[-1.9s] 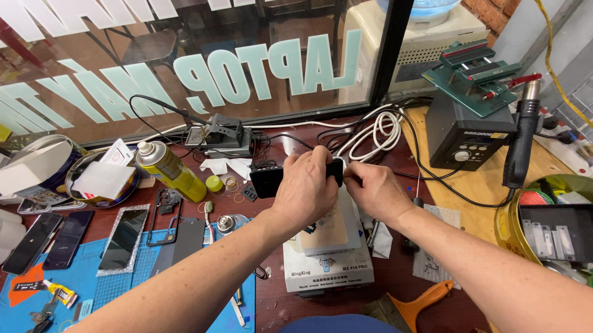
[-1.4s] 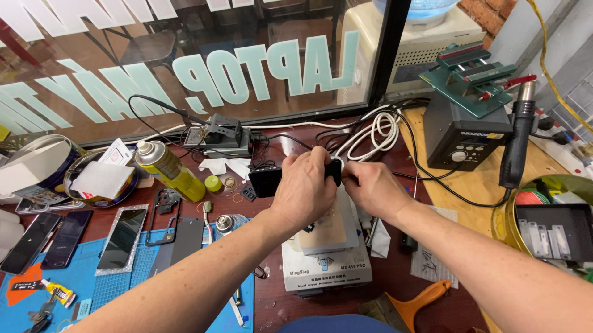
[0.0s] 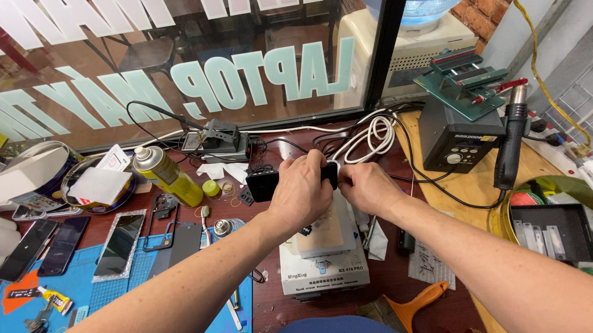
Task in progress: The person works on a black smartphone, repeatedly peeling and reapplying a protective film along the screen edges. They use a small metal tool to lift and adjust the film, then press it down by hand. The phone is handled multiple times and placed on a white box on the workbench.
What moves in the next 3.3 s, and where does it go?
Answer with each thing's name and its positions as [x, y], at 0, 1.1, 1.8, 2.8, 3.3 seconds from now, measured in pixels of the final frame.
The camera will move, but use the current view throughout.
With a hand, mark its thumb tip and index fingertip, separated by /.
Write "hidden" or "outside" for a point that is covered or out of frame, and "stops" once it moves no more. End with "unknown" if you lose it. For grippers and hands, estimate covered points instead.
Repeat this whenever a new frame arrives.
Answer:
black smartphone: [292, 183] [292, 183] [294, 183] [294, 181] [309, 151]
small thin white plastic piece: [337, 167] [339, 170] [341, 170] [343, 173] [341, 112]
left hand: [322, 180]/[320, 167] [324, 181]/[322, 166] [324, 181]/[321, 168] [317, 181]/[319, 162] [304, 134]/[303, 121]
right hand: [342, 186]/[339, 184] [343, 183]/[344, 181] [344, 185]/[342, 181] [342, 187]/[342, 185] [346, 113]/[339, 109]

